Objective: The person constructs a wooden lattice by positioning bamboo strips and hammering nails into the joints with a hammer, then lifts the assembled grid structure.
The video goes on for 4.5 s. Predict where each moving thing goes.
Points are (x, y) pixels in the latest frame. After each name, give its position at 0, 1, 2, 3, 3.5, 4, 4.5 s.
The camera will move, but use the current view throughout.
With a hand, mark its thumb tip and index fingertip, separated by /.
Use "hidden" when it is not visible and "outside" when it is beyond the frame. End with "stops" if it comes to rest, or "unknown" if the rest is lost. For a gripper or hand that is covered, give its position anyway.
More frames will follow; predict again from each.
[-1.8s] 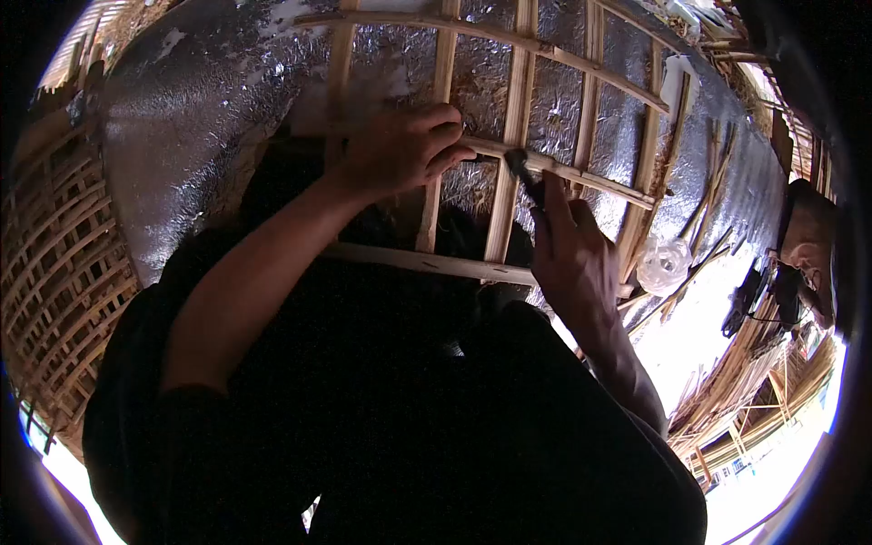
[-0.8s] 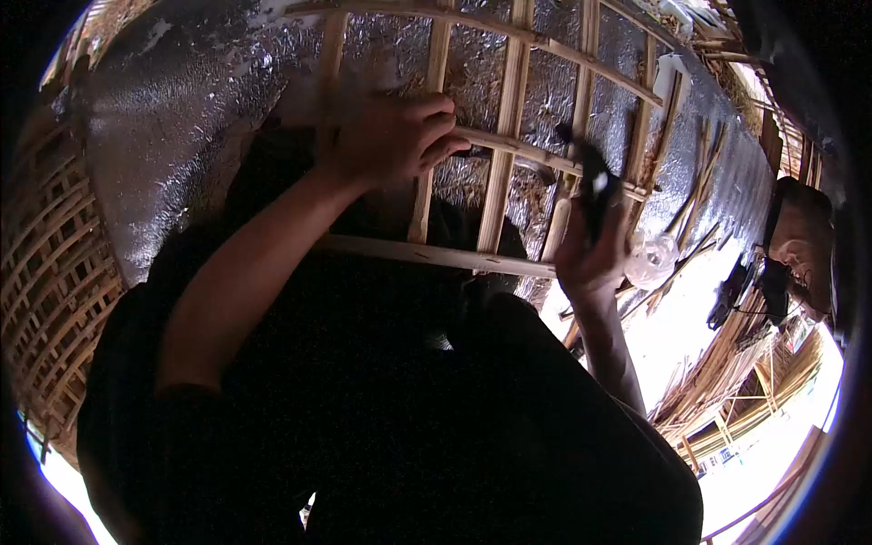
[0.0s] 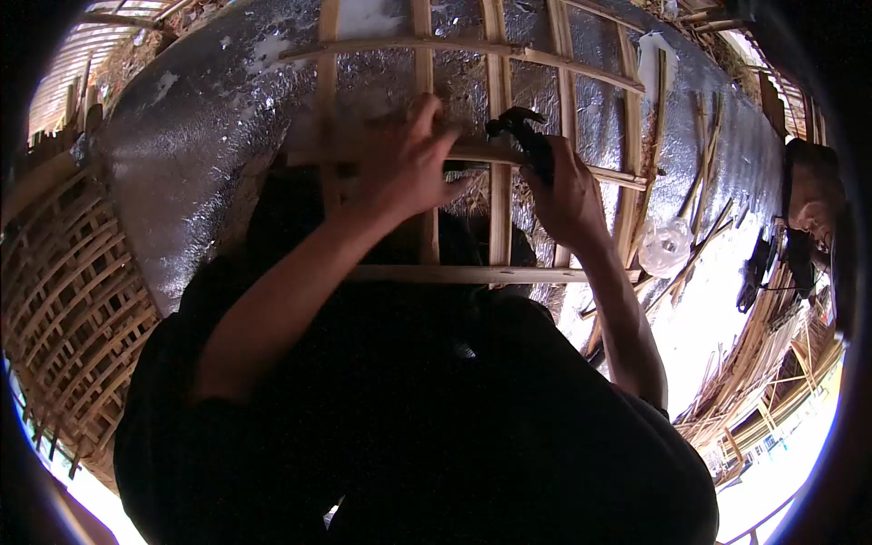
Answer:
black claw hammer: (533, 144) (571, 131) (501, 147) (559, 108) (513, 130) (542, 131) (559, 117)
bamboo lattice grid: (499, 102) (543, 83) (531, 65) (525, 62) (539, 61) (543, 59) (549, 60)
left hand: (464, 165)/(451, 141) (434, 130)/(426, 103) (437, 123)/(426, 101) (441, 129)/(424, 116) (458, 133)/(445, 114) (459, 127)/(443, 112) (462, 148)/(459, 120)
right hand: (528, 170)/(542, 139) (565, 147)/(582, 125) (516, 144)/(504, 105) (540, 139)/(563, 97) (516, 159)/(522, 117) (538, 156)/(553, 108) (546, 144)/(563, 103)

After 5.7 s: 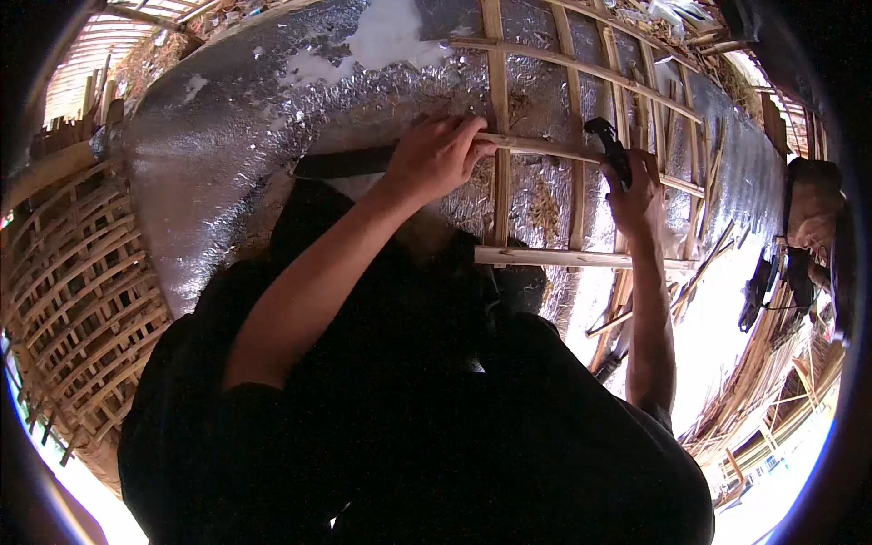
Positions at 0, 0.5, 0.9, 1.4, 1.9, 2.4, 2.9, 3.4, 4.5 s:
black claw hammer: (614, 153) (554, 128) (539, 149) (593, 122) (574, 135) (544, 157) (552, 168) (550, 186) (585, 249)
bamboo lattice grid: (620, 116) (612, 117) (612, 116) (614, 112) (609, 108) (609, 109) (613, 114) (619, 118) (624, 194)
dark-bladed machete: (377, 161) (377, 161) (377, 161) (377, 161) (377, 161) (377, 161) (377, 161) (377, 161) (407, 154)
left hand: (490, 148)/(476, 136) (492, 153)/(481, 137) (491, 158)/(488, 134) (490, 157)/(484, 133) (489, 160)/(484, 137) (491, 153)/(485, 133) (488, 147)/(485, 127) (483, 154)/(483, 135) (464, 141)/(447, 108)
right hand: (608, 164)/(618, 154) (554, 165)/(554, 114) (554, 181)/(553, 141) (587, 152)/(595, 112) (576, 156)/(575, 112) (557, 186)/(565, 140) (558, 182)/(570, 138) (545, 204)/(561, 168) (575, 251)/(586, 244)

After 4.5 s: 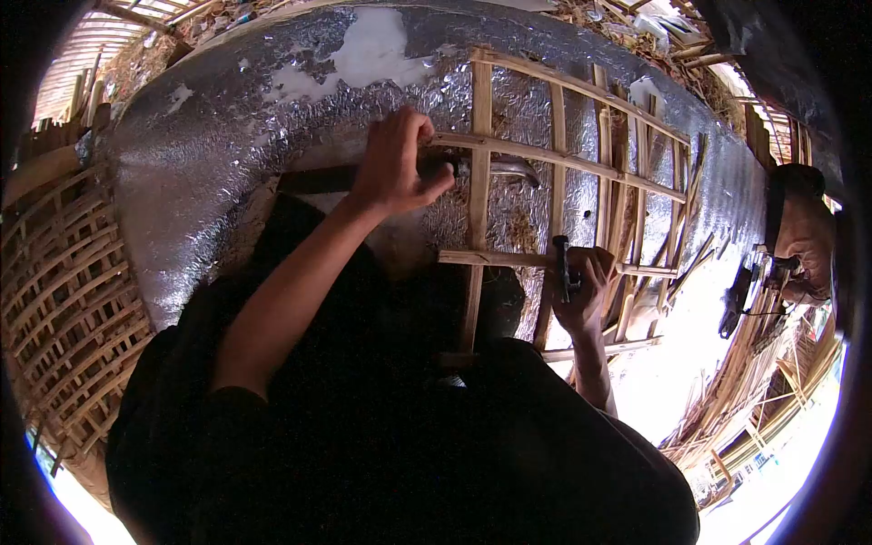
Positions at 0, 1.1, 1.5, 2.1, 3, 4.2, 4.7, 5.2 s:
black claw hammer: (563, 267) (549, 226) (505, 104) (535, 90) (526, 120) (512, 154) (550, 107) (537, 112)
bamboo lattice grid: (602, 215) (586, 193) (570, 181) (572, 190) (587, 188) (546, 168) (538, 158) (540, 160)
dark-bladed machete: (388, 174) (347, 156) stops
left hand: (445, 162)/(429, 130) (459, 109)/(454, 87) (448, 107)/(449, 93) (452, 107)/(450, 96) (447, 116)/(452, 89) (380, 95)/(374, 67) (470, 103)/(458, 92) (471, 100)/(469, 87)
right hand: (553, 269)/(563, 262) (536, 238)/(549, 225) (508, 132)/(517, 110) (524, 124)/(529, 97) (515, 142)/(529, 123) (507, 159)/(499, 162) (536, 134)/(556, 108) (536, 139)/(552, 109)

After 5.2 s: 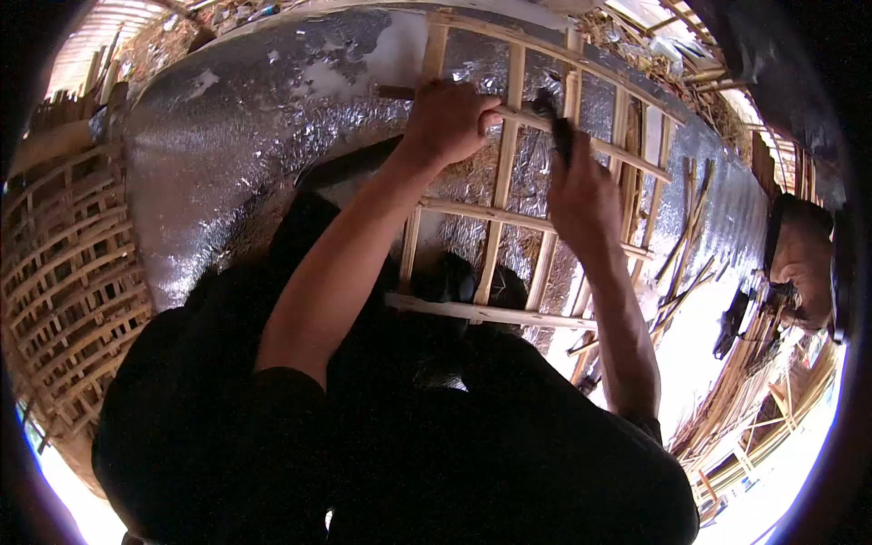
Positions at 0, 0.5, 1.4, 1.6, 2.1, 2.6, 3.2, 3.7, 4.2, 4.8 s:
black claw hammer: (560, 132) (555, 123) (571, 122) (554, 147) (627, 176) (549, 156) (566, 162) (557, 152) (545, 132) (564, 118)
bamboo lattice grid: (557, 177) (561, 182) (559, 182) (563, 180) (553, 173) (448, 157) stops
left hand: (497, 115)/(495, 102) (493, 117)/(496, 102) (487, 120)/(493, 107) (494, 116)/(493, 102) (483, 108)/(479, 97) (361, 121)/(341, 116) (518, 115)/(519, 98) (511, 116)/(507, 102) (511, 107)/(506, 101) (514, 107)/(509, 98)
right hand: (557, 158)/(574, 130) (554, 136)/(562, 153) (544, 152)/(558, 145) (551, 169)/(561, 158) (615, 181)/(614, 194) (537, 164)/(534, 166) (555, 170)/(539, 163) (550, 167)/(567, 148) (545, 146)/(560, 132) (564, 131)/(572, 136)

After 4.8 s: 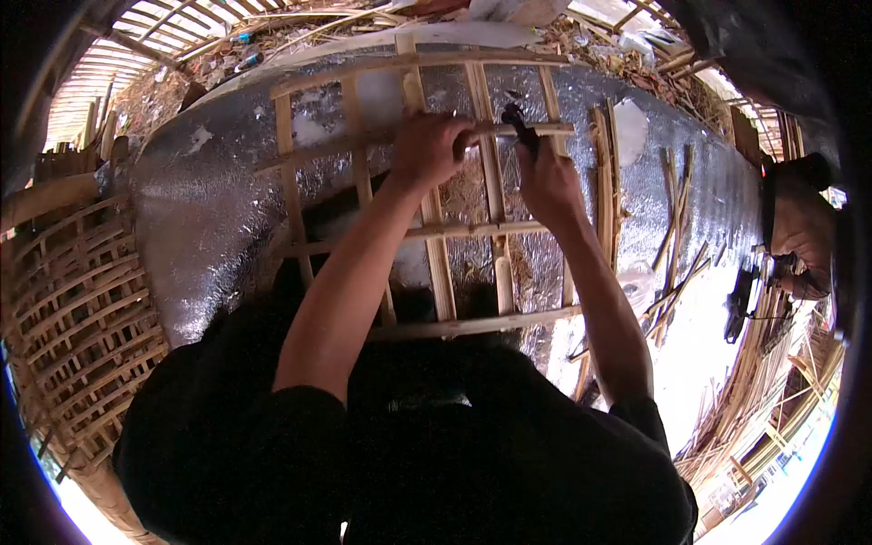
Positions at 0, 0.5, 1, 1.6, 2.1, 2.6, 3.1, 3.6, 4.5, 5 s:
black claw hammer: (525, 135) (528, 134) (599, 160) (516, 185) (547, 180) (530, 168) (520, 152) (554, 162) (508, 153) (515, 155)
bamboo lattice grid: (428, 184) (428, 183) (429, 181) (356, 209) (363, 223) (361, 220) stops
left hand: (477, 133)/(471, 125) (477, 132)/(470, 125) (480, 129)/(473, 126) (405, 149)/(391, 143) (473, 146)/(470, 133) (474, 144)/(471, 131) (473, 141)/(471, 129) (468, 143)/(466, 131) (471, 155)/(466, 124) (471, 157)/(462, 129)
right hand: (526, 148)/(535, 151) (528, 145)/(540, 141) (593, 170)/(594, 179) (514, 197)/(523, 204) (545, 187)/(537, 206) (532, 161)/(528, 172) (504, 158)/(506, 165) (519, 160)/(526, 162) (507, 171)/(518, 159) (503, 165)/(520, 158)

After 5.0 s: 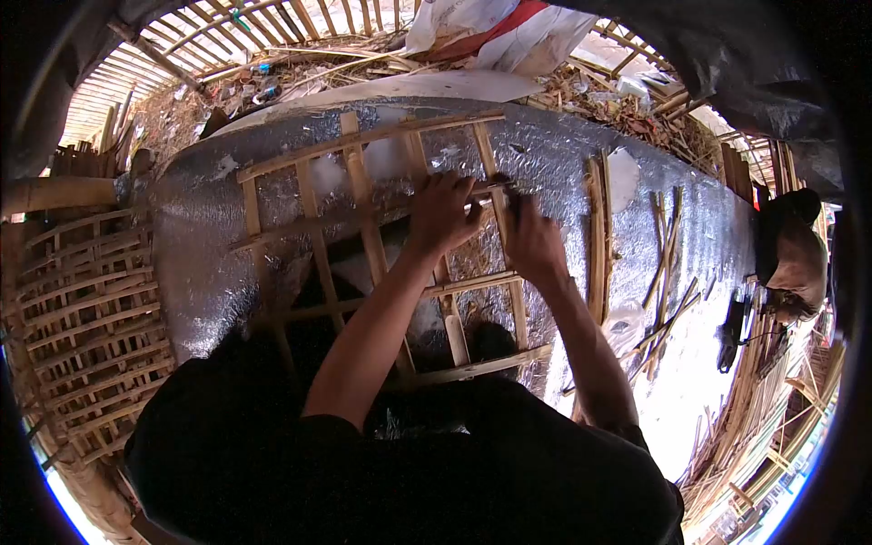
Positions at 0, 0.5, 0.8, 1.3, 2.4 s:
black claw hammer: (516, 206) (507, 200) (545, 228) (547, 238) (568, 264)
left hand: (477, 207)/(471, 180) (474, 201)/(474, 180) (461, 198)/(456, 168) (386, 190)/(379, 180) (384, 186)/(348, 170)
right hand: (505, 215)/(521, 208) (505, 219)/(517, 204) (535, 238)/(545, 235) (533, 245)/(542, 250) (568, 269)/(577, 273)

